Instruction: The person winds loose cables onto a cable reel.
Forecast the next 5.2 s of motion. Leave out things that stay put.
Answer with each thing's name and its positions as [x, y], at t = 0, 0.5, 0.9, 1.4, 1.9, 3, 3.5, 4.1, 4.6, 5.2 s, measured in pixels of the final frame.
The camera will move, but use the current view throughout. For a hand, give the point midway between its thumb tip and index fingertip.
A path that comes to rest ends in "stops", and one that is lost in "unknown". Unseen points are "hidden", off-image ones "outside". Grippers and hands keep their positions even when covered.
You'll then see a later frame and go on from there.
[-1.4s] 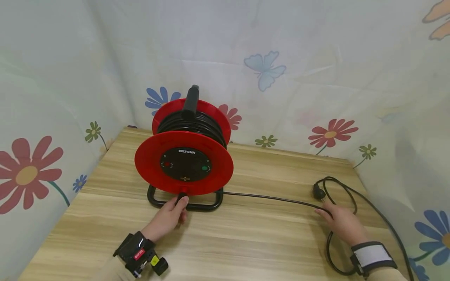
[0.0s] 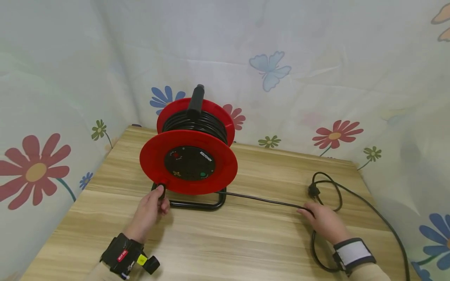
black power cable with plug: [300, 207] [295, 207] [296, 209] [308, 213] [313, 215] [306, 212] [299, 210] [293, 209] [289, 208] [282, 206]
left hand: [169, 191] [160, 184] [155, 178] [151, 170] [152, 170] [155, 163] [159, 158] [165, 154] [171, 152] [184, 150]
right hand: [303, 211] [297, 211] [301, 213] [311, 216] [317, 218] [307, 215] [302, 214] [296, 213] [292, 212] [285, 210]

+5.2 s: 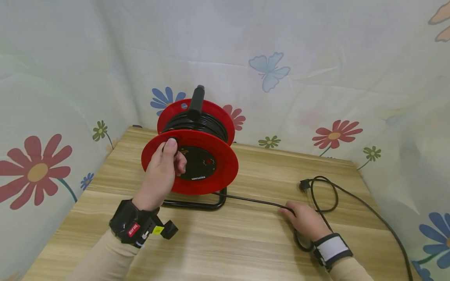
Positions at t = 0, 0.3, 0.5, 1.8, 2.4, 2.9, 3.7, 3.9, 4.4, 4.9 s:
black power cable with plug: [283, 206] [279, 205] [277, 205] [267, 203] [262, 202] [260, 201] [250, 199] [250, 199] [253, 200] [300, 227]
left hand: [184, 149] [192, 150] [195, 150] [214, 153] [220, 155] [223, 157] [234, 162] [234, 162] [237, 166] [237, 168]
right hand: [285, 210] [281, 208] [279, 208] [269, 206] [265, 206] [263, 205] [253, 202] [252, 202] [256, 204] [299, 208]

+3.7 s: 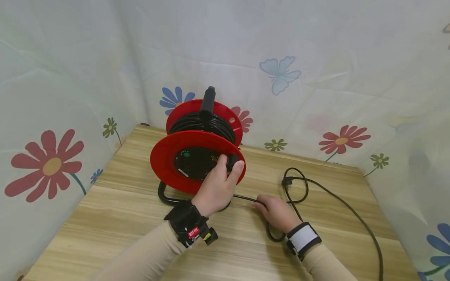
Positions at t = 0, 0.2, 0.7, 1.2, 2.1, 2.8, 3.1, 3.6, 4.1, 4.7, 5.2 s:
black power cable with plug: [256, 201] [256, 200] [259, 202] [305, 230] [319, 214] [315, 208] [314, 207] [309, 206] [305, 206] [301, 204] [294, 203]
left hand: [242, 164] [242, 164] [245, 167] [245, 169] [246, 172] [247, 180] [247, 181] [245, 186] [243, 189] [239, 192] [234, 194]
right hand: [258, 204] [257, 204] [262, 206] [305, 211] [321, 212] [319, 211] [319, 210] [314, 210] [310, 208] [305, 207] [299, 206]

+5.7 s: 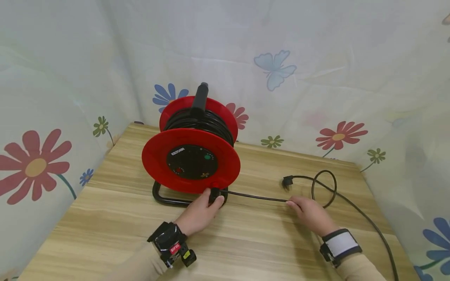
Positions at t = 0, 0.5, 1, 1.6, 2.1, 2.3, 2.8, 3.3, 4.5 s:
black power cable with plug: [285, 201] [282, 201] [278, 201] [270, 199] [287, 202] [302, 204] [312, 207] [301, 207] [283, 202]
left hand: [224, 197] [220, 199] [215, 200] [204, 201] [204, 201] [203, 201] [201, 201] [191, 200] [172, 191]
right hand: [289, 204] [286, 204] [282, 203] [274, 202] [292, 206] [308, 208] [315, 209] [306, 210] [287, 206]

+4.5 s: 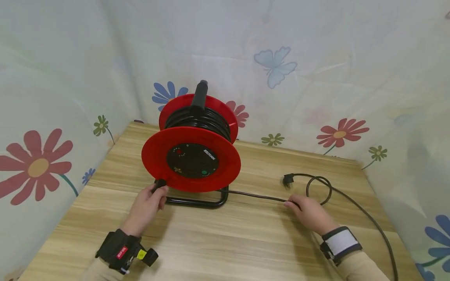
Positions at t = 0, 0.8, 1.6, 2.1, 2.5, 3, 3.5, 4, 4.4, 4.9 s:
black power cable with plug: [284, 201] [284, 202] [304, 207] [296, 206] [289, 203] [283, 204] [275, 204] [268, 201] [261, 198] [255, 197]
left hand: [172, 190] [165, 187] [162, 184] [159, 178] [154, 170] [155, 165] [160, 159] [166, 153] [175, 149] [185, 148]
right hand: [288, 204] [289, 206] [306, 210] [300, 210] [291, 206] [284, 206] [277, 206] [269, 204] [263, 201] [257, 200]

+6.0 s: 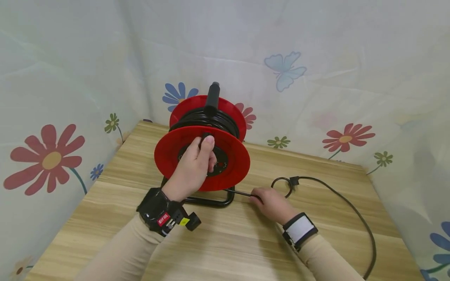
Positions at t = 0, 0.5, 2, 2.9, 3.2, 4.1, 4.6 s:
black power cable with plug: [252, 195] [262, 196] [315, 195] [313, 197] [310, 197] [303, 197] [298, 197]
left hand: [217, 147] [217, 147] [220, 147] [235, 155] [240, 157] [248, 163] [252, 169]
right hand: [252, 197] [264, 195] [318, 198] [315, 201] [313, 201] [306, 201] [299, 200]

